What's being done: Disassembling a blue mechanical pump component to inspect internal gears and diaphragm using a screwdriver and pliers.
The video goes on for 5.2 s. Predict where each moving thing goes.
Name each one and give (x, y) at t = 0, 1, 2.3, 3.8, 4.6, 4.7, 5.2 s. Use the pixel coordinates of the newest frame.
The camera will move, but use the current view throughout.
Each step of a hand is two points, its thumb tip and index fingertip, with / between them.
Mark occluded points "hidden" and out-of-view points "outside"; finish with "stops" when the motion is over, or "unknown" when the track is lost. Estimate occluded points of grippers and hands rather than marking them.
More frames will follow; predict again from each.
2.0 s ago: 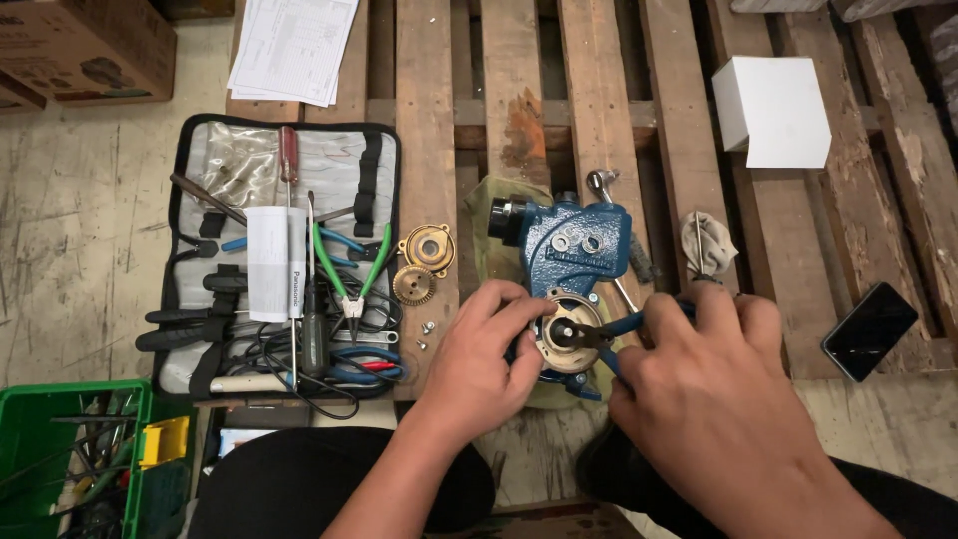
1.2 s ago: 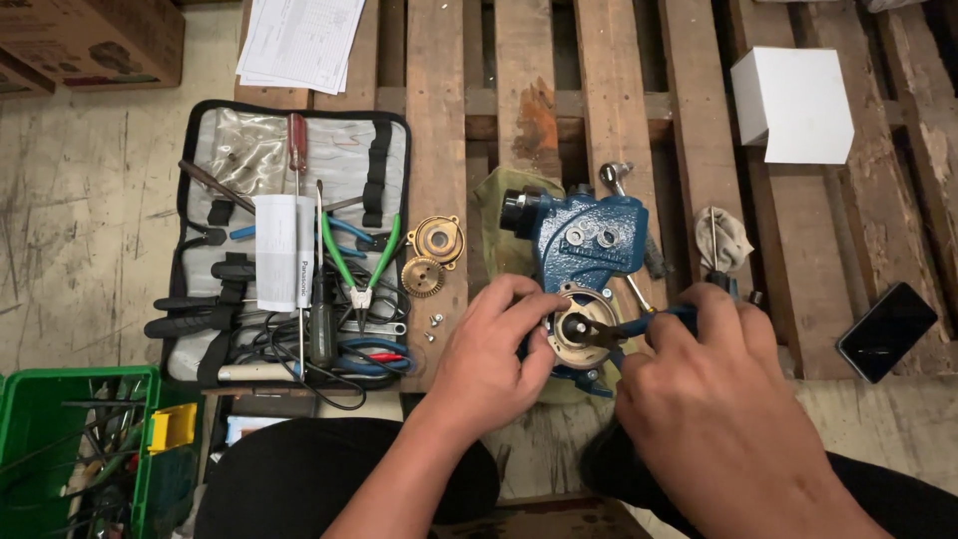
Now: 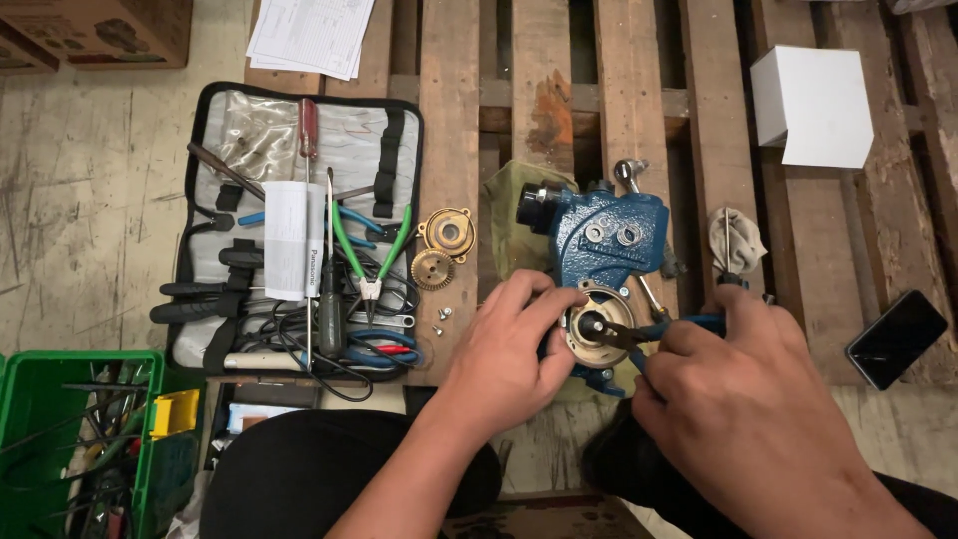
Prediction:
right hand: (652, 395)/(672, 403) (647, 385)/(657, 380) (655, 407)/(662, 396) (652, 397)/(664, 386) (639, 416)/(656, 400) (635, 418)/(652, 409) (646, 416)/(659, 404)

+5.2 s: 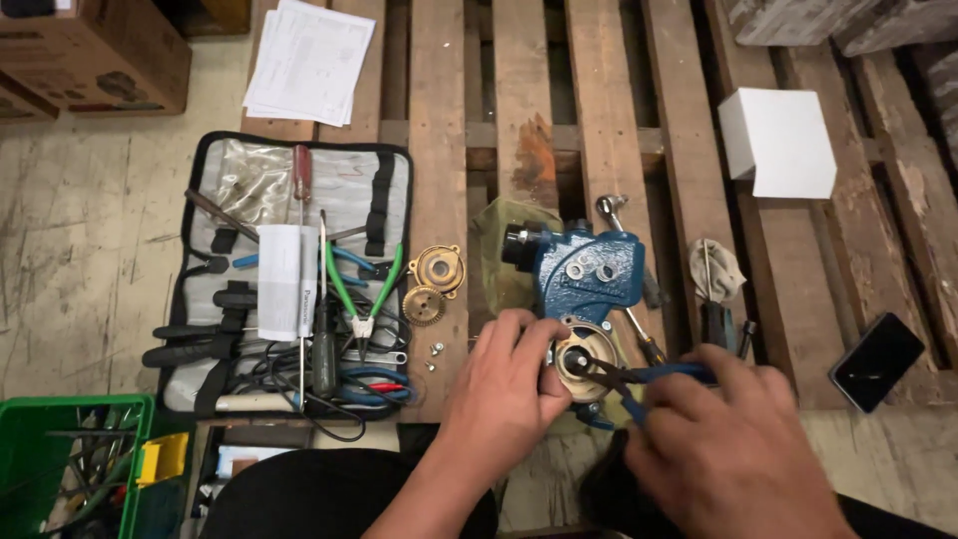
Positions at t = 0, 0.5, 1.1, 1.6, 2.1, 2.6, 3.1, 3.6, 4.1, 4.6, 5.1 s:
blue-handled needle-nose pliers: (617, 377) (625, 383) (619, 378) (618, 382) (628, 388) (626, 382) (632, 379) (636, 391) (700, 381) (651, 404) (644, 398)
left hand: (551, 377)/(563, 332) (550, 379)/(562, 334) (547, 383)/(565, 337) (594, 420)/(575, 330) (590, 417)/(575, 333) (590, 416)/(578, 331) (591, 411)/(576, 330) (590, 414)/(575, 336) (588, 418)/(578, 338) stops
right hand: (635, 445)/(647, 433) (651, 455)/(666, 436) (661, 426)/(668, 428) (648, 436)/(664, 418) (650, 441)/(680, 434) (667, 404)/(675, 409) (661, 406)/(666, 405) (658, 434)/(673, 427) (723, 453)/(730, 431) (677, 450)/(687, 429) (689, 429)/(697, 435)

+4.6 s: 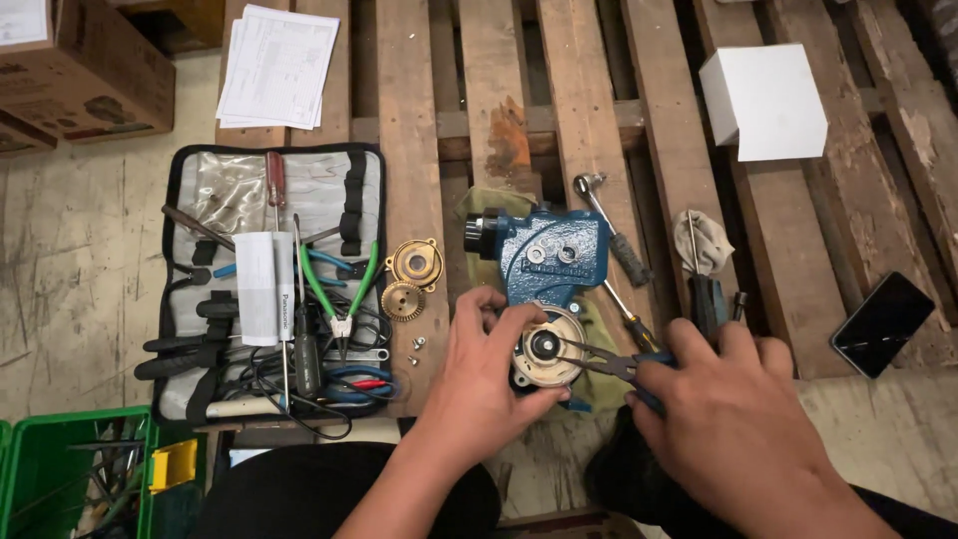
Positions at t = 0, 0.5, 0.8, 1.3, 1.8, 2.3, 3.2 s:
blue-handled needle-nose pliers: (621, 367) (609, 361) (607, 360) (607, 359) (615, 365) (620, 369) (648, 357)
left hand: (555, 394)/(540, 314) (559, 393)/(544, 311) (559, 394)/(544, 312) (558, 392)/(543, 312) (558, 389)/(546, 318) (565, 394)/(551, 332) (545, 345)/(545, 318)
right hand: (648, 409)/(658, 388) (653, 387)/(662, 392) (654, 386)/(664, 389) (639, 393)/(651, 384) (637, 402)/(653, 396) (637, 404)/(651, 397) (661, 395)/(677, 389)

